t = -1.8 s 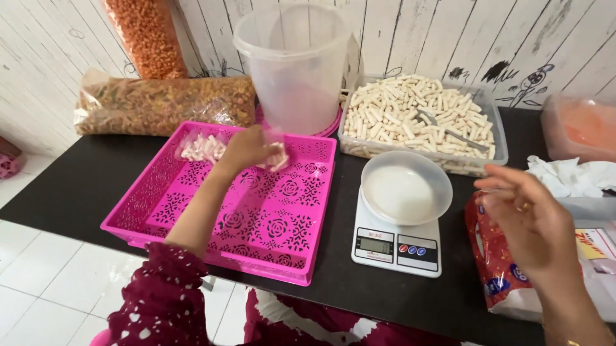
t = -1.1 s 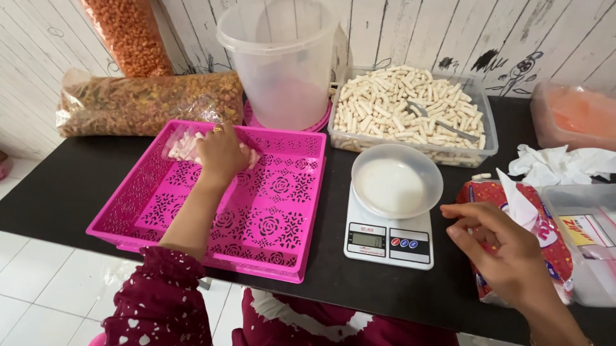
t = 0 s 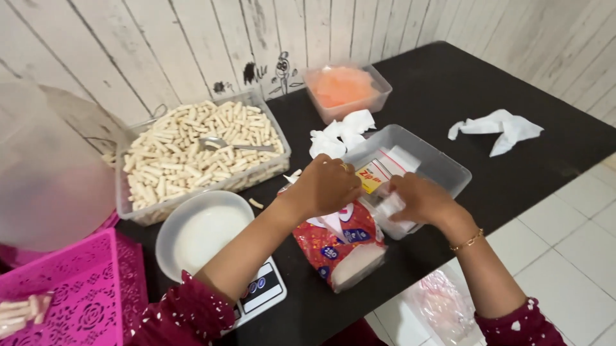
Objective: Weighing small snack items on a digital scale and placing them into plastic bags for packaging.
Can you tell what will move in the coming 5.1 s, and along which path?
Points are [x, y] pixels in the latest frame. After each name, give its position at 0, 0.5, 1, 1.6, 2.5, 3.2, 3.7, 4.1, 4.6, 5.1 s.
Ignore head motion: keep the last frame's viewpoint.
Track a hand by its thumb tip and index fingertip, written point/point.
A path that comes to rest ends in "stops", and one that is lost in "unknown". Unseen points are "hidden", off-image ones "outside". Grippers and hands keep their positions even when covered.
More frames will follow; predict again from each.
small clear zip bag: [390, 207] [395, 192] [385, 160] [393, 158] [177, 113] [175, 137] stops
left hand: [360, 191]/[350, 189] [362, 180]/[363, 165] [366, 162]/[367, 155] [377, 155]/[373, 152] [165, 125]/[159, 105] [164, 136]/[172, 116] [169, 135]/[155, 118] [173, 134]/[162, 123] [171, 140]/[152, 128] [177, 143]/[161, 129]
right hand: [390, 220]/[389, 194] [384, 177]/[385, 172] [395, 143]/[396, 142] [410, 132]/[404, 138] [181, 113]/[188, 109] [177, 148]/[178, 125] [173, 142]/[174, 130] [180, 134]/[177, 129] [184, 132]/[180, 134] [196, 142]/[185, 142]

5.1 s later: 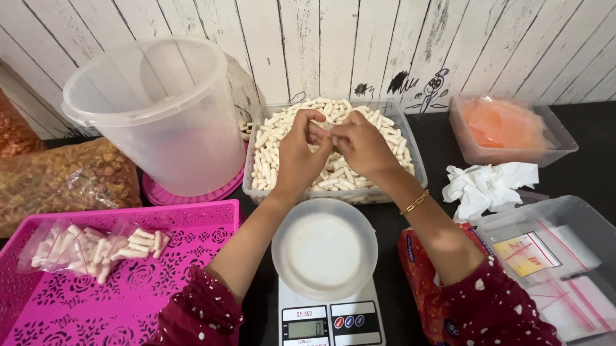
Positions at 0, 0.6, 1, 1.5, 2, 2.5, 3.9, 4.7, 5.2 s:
small clear zip bag: [326, 133] [328, 138] [330, 142] hidden hidden hidden [344, 129] [338, 159] [338, 154]
left hand: [329, 140]/[321, 122] [335, 148]/[333, 127] [335, 147]/[339, 125] [333, 158]/[336, 138] [332, 149]/[332, 138] [329, 153]/[334, 137] [323, 125]/[325, 119] [335, 161]/[341, 141] [338, 157]/[346, 138]
right hand: [340, 141]/[328, 138] [337, 144]/[330, 132] [335, 150]/[334, 138] [332, 164]/[323, 141] [330, 156]/[323, 145] [325, 160]/[321, 142] [337, 136]/[332, 111] [334, 164]/[326, 138] [332, 164]/[330, 152]

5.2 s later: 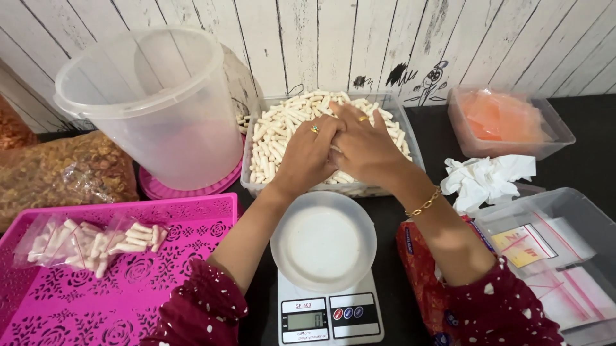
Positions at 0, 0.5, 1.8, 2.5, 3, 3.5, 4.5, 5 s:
small clear zip bag: [335, 147] [314, 134] [307, 137] [309, 134] [305, 131] stops
metal spoon: hidden [361, 150] [363, 129] [350, 111] [322, 116] [332, 109] [361, 125] [351, 103]
left hand: [335, 150]/[343, 131] [337, 147]/[315, 132] [327, 145]/[307, 140] [331, 143]/[305, 139] [334, 132]/[306, 125] [342, 133]/[312, 118] [325, 134]/[299, 123] [327, 138]/[302, 130]
right hand: [329, 157]/[327, 144] [382, 151]/[389, 158] [391, 116]/[381, 121] [387, 88]/[379, 95] [336, 101]/[333, 113] [357, 83]/[352, 93] [396, 114]/[385, 120] [390, 80]/[381, 87]

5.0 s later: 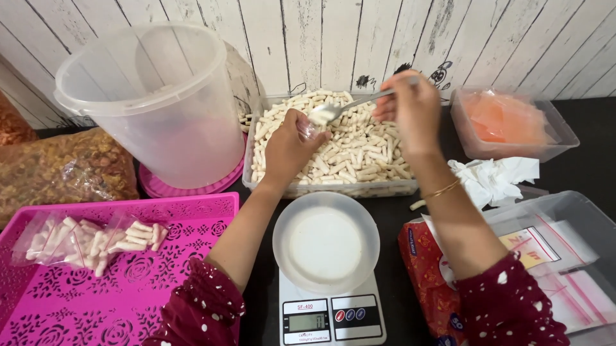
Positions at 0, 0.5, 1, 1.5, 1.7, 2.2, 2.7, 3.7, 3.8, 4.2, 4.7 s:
metal spoon: [356, 103] [340, 112] [374, 124] [362, 125] [367, 115] [348, 104] [349, 98] [354, 107] [357, 109] [370, 90] [348, 101]
left hand: [331, 138]/[306, 130] [338, 135]/[312, 123] [326, 130]/[301, 123] [326, 132]/[299, 124] [326, 133]/[300, 125] [329, 136]/[301, 127] [327, 130]/[298, 121] [327, 136]/[304, 125] [326, 137]/[306, 125] [319, 134]/[299, 125] [328, 132]/[300, 126]
right hand: [396, 81]/[387, 88] [368, 88]/[358, 100] [391, 109]/[385, 116] [396, 113]/[385, 119] [406, 102]/[395, 108] [376, 81]/[364, 93] [385, 76]/[372, 88] [389, 81]/[376, 93] [392, 88]/[382, 95] [407, 65]/[398, 75] [379, 80]/[369, 92]

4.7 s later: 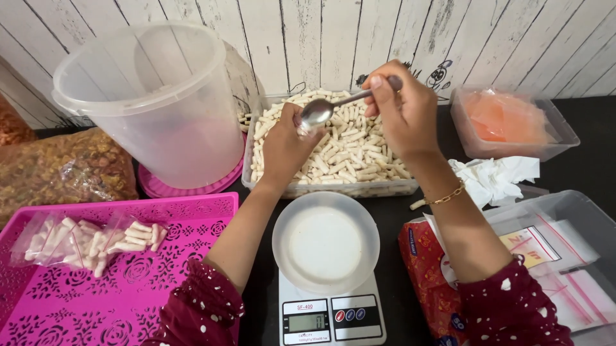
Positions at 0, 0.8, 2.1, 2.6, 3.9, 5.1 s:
small clear zip bag: [306, 128] [312, 129] [328, 130] [325, 192] [323, 222] [308, 225]
metal spoon: [347, 100] [345, 106] [356, 145] stops
left hand: [327, 131]/[300, 125] [341, 130]/[315, 119] [321, 119]/[312, 110] [266, 94]/[281, 104] [275, 183]/[268, 179] [304, 216]/[306, 211]
right hand: [379, 79]/[368, 91] [371, 82]/[361, 93] [344, 116]/[346, 128] [348, 174]/[344, 174] [339, 230]/[328, 214] [320, 216]/[322, 209]

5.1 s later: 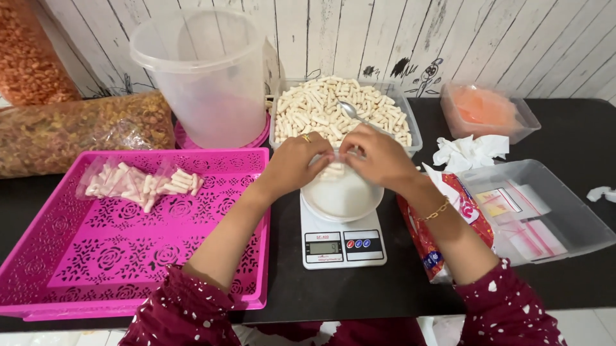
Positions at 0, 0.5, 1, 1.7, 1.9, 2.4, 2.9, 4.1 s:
small clear zip bag: [332, 168] [331, 168] [231, 153] [196, 188] [202, 184] [194, 183] stops
small clear zip bag: hidden hidden hidden hidden hidden hidden [494, 209] [381, 65]
left hand: [330, 159]/[331, 157] [334, 154]/[335, 150] [219, 135]/[205, 139] [202, 177]/[174, 161] [211, 175]/[173, 160] [360, 146]/[351, 142] [487, 193]/[481, 191] [367, 70]/[365, 52]
right hand: [343, 159]/[344, 155] [346, 155]/[348, 152] [366, 156]/[361, 143] [367, 216]/[358, 209] [372, 221]/[363, 213] [507, 195]/[509, 201] [496, 223]/[502, 203] [394, 57]/[397, 58]

